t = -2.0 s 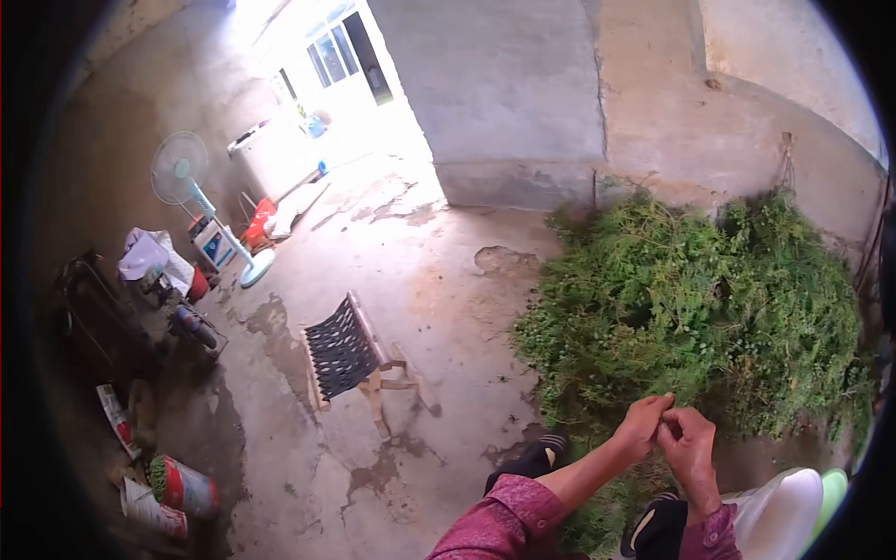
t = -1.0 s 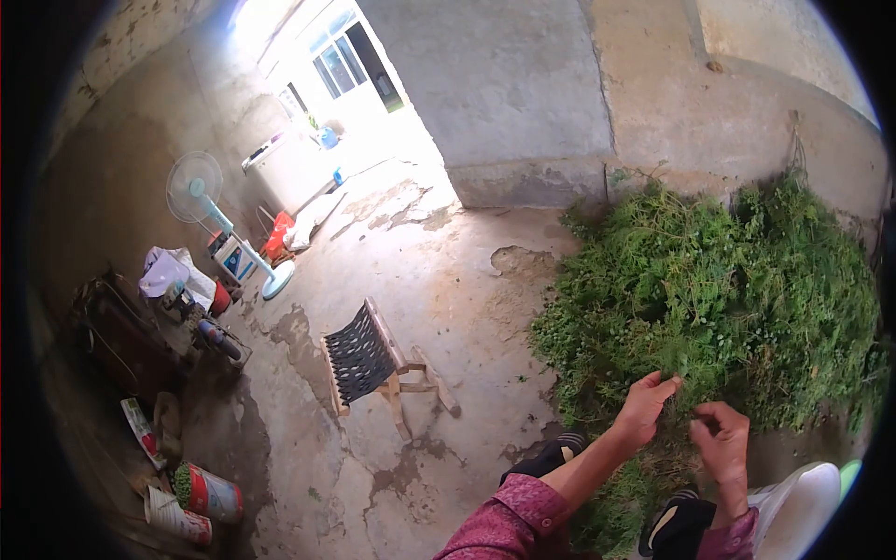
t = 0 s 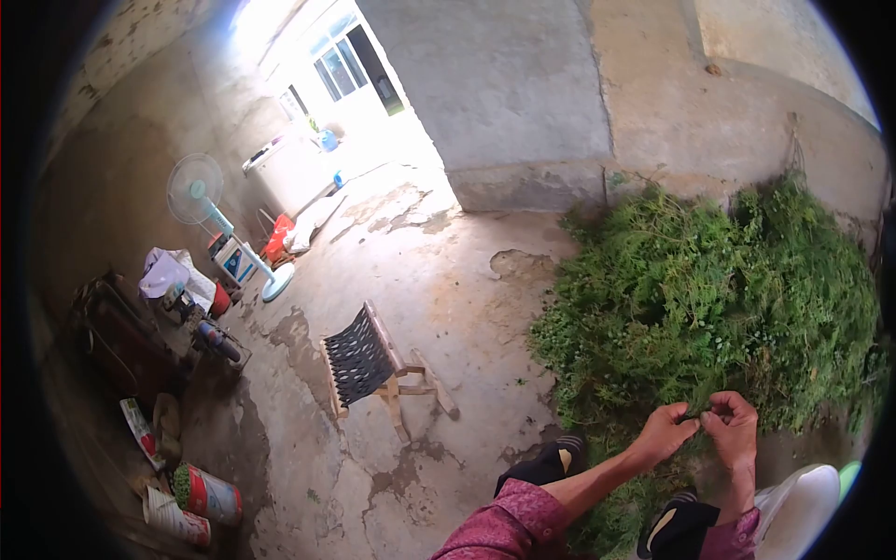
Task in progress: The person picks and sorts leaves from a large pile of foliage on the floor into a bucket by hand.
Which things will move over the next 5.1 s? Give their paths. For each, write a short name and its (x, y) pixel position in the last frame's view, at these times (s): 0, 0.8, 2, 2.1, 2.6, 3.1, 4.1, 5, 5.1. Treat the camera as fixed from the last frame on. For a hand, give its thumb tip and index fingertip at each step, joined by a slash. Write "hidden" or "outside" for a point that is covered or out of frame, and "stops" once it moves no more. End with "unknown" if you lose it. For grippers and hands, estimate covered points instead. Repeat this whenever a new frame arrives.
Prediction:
left hand: (699, 418)/(689, 426) (684, 432)/(682, 434) (685, 421)/(682, 423) (686, 424)/(685, 426) (690, 419)/(689, 421) (682, 418)/(686, 414) (691, 416)/(694, 414) (674, 405)/(680, 411) (679, 407)/(684, 412)
right hand: (707, 417)/(714, 401) (711, 424)/(712, 416) (710, 410)/(710, 410) (709, 409)/(710, 412) (710, 398)/(707, 406) (760, 373)/(758, 376) (698, 418)/(698, 412) (738, 387)/(734, 388) (735, 390)/(731, 389)

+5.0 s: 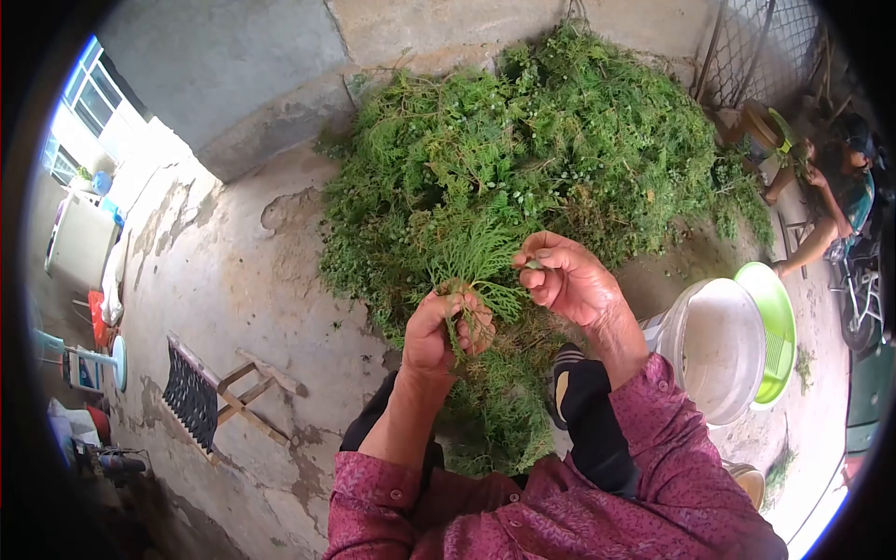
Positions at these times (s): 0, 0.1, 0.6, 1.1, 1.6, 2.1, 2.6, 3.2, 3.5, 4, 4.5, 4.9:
left hand: (453, 300)/(466, 303) (460, 301)/(472, 303) (515, 395)/(519, 384) (544, 441)/(546, 435) (504, 411)/(511, 385) (492, 392)/(497, 368) (496, 392)/(504, 367) (497, 387)/(503, 363) (503, 384)/(507, 362) (514, 383)/(522, 359) (518, 383)/(527, 361) (521, 382)/(530, 357)
right hand: (538, 245)/(534, 247) (535, 250)/(529, 250) (658, 219)/(655, 232) (658, 285)/(664, 281) (517, 322)/(516, 311) (526, 324)/(526, 320) (547, 291)/(548, 291) (532, 335)/(538, 334) (556, 319)/(561, 322) (528, 334)/(532, 327) (536, 307)/(543, 305) (527, 337)/(530, 333)

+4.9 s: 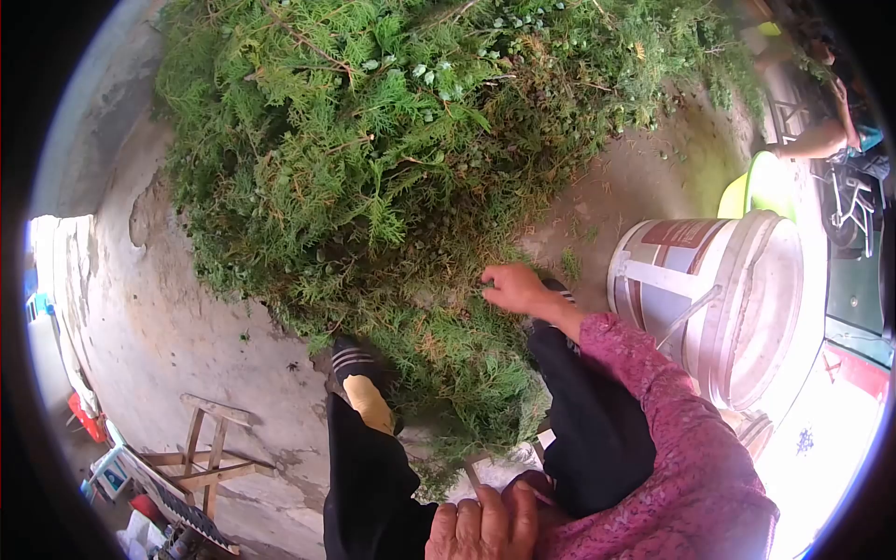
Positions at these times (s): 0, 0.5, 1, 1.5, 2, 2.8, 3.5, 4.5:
left hand: (514, 529)/(523, 488) (514, 524)/(520, 483) (510, 518)/(515, 481) (516, 514)/(516, 478) (520, 513)/(522, 474) (516, 505)/(518, 467) (512, 510)/(520, 465) (516, 501)/(524, 457)
right hand: (488, 293)/(490, 284) (499, 232)/(501, 222) (512, 232)/(514, 227) (501, 241)/(500, 237) (486, 231)/(492, 223) (500, 238)/(500, 236) (513, 187)/(504, 195) (517, 232)/(525, 222)

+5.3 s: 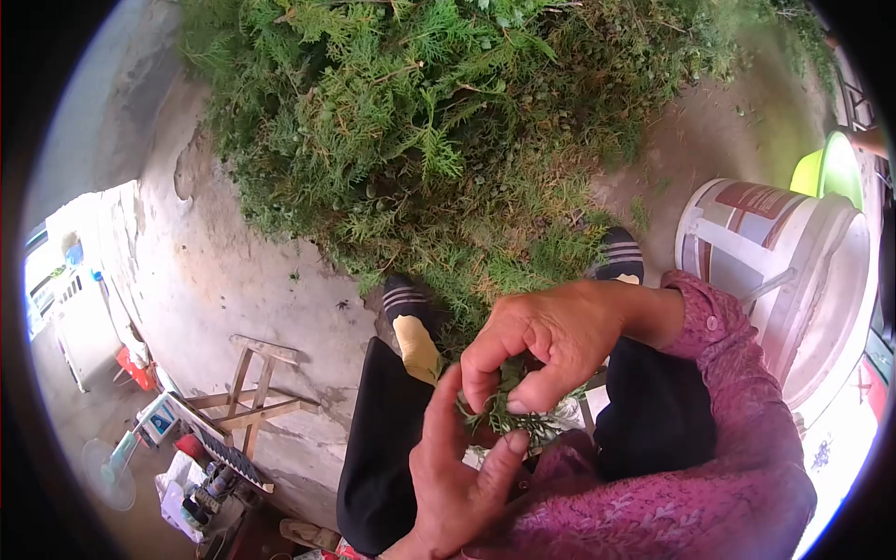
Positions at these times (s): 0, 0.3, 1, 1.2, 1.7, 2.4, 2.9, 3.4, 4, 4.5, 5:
small green cypress sprig: (507, 409) (497, 408) (488, 306) (477, 331) (472, 374) (472, 383) hidden hidden hidden hidden hidden
cypress sprig with cones: hidden hidden hidden hidden hidden hidden hidden hidden hidden (455, 317) (428, 403)
left hand: (520, 430)/(468, 385) (499, 419)/(506, 419) (541, 428)/(514, 374) (496, 414)/(465, 360) (467, 398)/(460, 384) (474, 397)/(468, 403) (511, 438)/(507, 427) (532, 449)/(520, 405) (537, 450)/(527, 404) (475, 408)/(436, 360) (436, 409)/(443, 387)
right hand: (523, 412)/(490, 412) (527, 404)/(497, 402) (492, 285)/(458, 299) (479, 276)/(442, 339) (481, 341)/(456, 397) (500, 390)/(487, 408) (489, 324)/(487, 340) (608, 121)/(604, 112) (564, 216)/(570, 213) (477, 322)/(466, 317) (476, 404)/(452, 380)

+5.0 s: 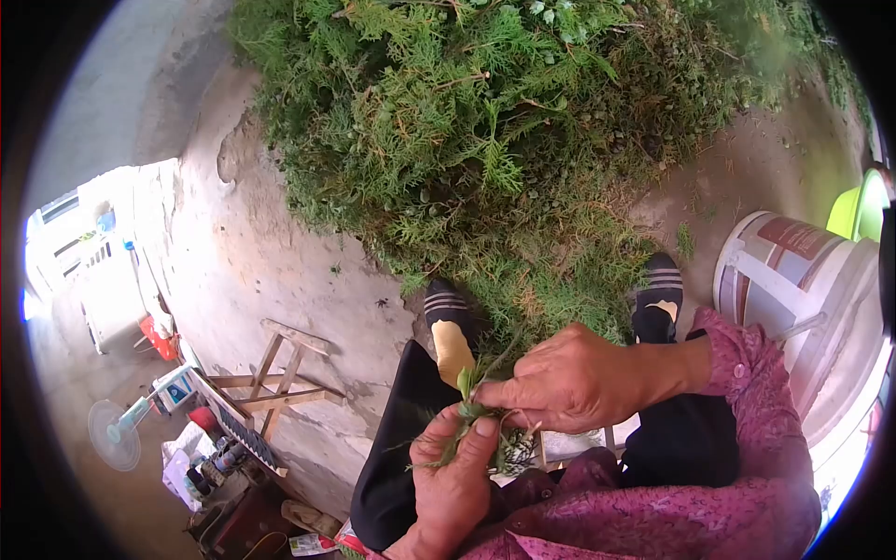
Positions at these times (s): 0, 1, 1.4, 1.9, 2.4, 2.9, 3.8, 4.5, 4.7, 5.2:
cypress sprig with cones: (472, 416) (518, 448) (529, 456) (505, 430) (523, 426) hidden hidden hidden hidden hidden
left hand: (479, 423)/(488, 401) (530, 451)/(540, 441) (539, 444)/(550, 453) (516, 433)/(530, 445) (544, 444)/(538, 466) (558, 453)/(547, 435) unknown
right hand: (519, 422)/(498, 396) (544, 412)/(521, 417) (555, 440)/(545, 430) (545, 440)/(537, 428) (542, 407)/(539, 395) (586, 256)/(584, 255) (573, 296)/(564, 292) (577, 235)/(574, 235) (549, 251)/(553, 251) (544, 252)/(556, 261)

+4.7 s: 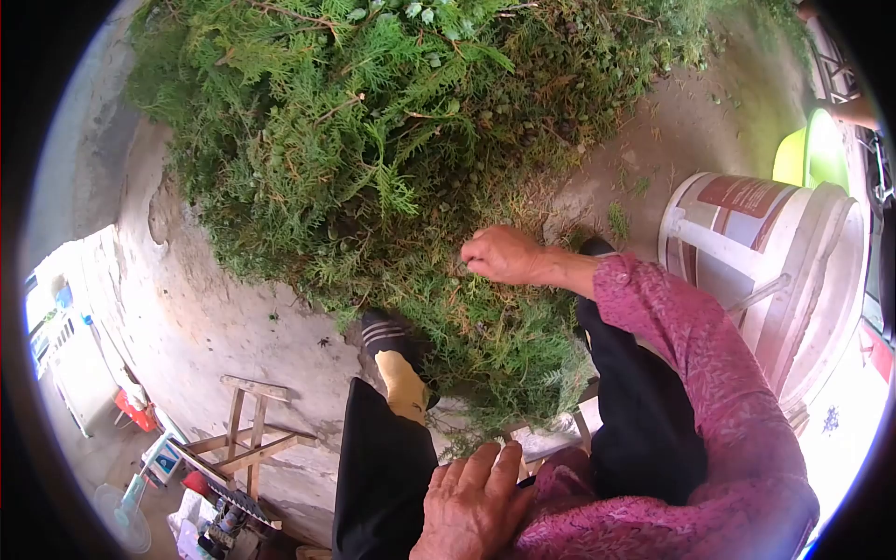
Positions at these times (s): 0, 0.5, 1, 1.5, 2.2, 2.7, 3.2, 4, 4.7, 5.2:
handful of green cypress cones: hidden hidden hidden hidden outside outside (817, 454) hidden hidden hidden
left hand: (527, 491)/(512, 444) (529, 493)/(511, 447) (527, 491)/(512, 447) (510, 505)/(493, 470) outside outside outside/(482, 547) (501, 555)/(480, 544) (496, 552)/(492, 530) (507, 527)/(509, 497)
right hand: (470, 264)/(475, 262) (467, 265)/(482, 271) (477, 279)/(480, 280) (459, 291)/(461, 285) outside outside unknown

